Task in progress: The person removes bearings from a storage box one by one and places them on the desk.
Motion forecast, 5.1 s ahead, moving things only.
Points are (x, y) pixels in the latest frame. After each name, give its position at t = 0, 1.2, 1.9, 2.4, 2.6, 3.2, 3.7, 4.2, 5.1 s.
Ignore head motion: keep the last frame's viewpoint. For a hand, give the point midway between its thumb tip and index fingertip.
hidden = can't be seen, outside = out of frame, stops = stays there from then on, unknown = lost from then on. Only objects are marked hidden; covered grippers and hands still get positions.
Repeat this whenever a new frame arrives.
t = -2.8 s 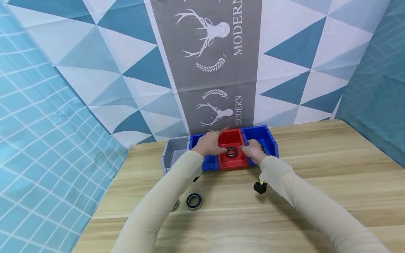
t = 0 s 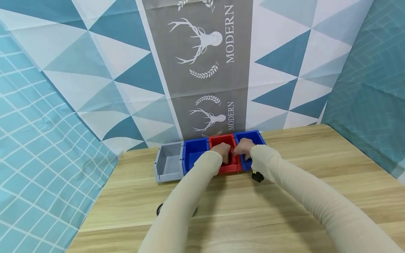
black and silver ball bearing: hidden hidden (229, 152) (227, 151) (226, 151) (224, 153) (224, 157) (226, 163) (228, 175)
left hand: (223, 160) (225, 160) (230, 155) (228, 153) (228, 153) (225, 155) (226, 159) (229, 165) (229, 178)

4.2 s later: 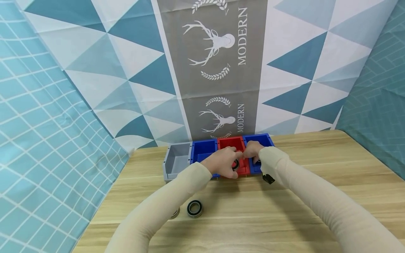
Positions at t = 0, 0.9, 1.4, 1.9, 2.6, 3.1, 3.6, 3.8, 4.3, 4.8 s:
black and silver ball bearing: (235, 164) (236, 176) (232, 181) (229, 189) (225, 202) (224, 205) (224, 206) stops
left hand: (237, 167) (237, 180) (233, 187) (231, 196) (226, 210) (224, 212) (223, 214) (222, 214) stops

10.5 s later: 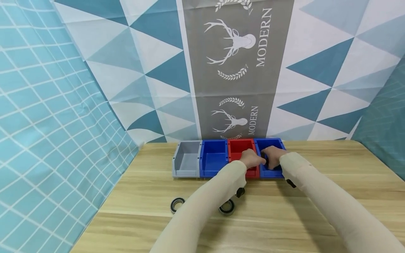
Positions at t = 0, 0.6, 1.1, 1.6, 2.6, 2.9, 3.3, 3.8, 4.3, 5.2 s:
black and silver ball bearing: (266, 159) (268, 159) (268, 161) (270, 164) (273, 177) (272, 182) (269, 188) (266, 194) (262, 199) (254, 206)

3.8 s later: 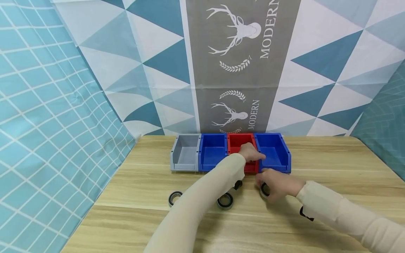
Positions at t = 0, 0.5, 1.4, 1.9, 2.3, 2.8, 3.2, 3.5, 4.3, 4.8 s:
black and silver ball bearing: (266, 190) (262, 195) (253, 202) stops
left hand: (259, 158) (258, 158) (259, 159) (259, 160) (259, 160) (259, 159) (258, 158) (259, 157) (226, 161) (197, 177)
right hand: (261, 197) (257, 202) (249, 209) (246, 210) (245, 210) (246, 210) (246, 209) (244, 209) (250, 179) (256, 172)

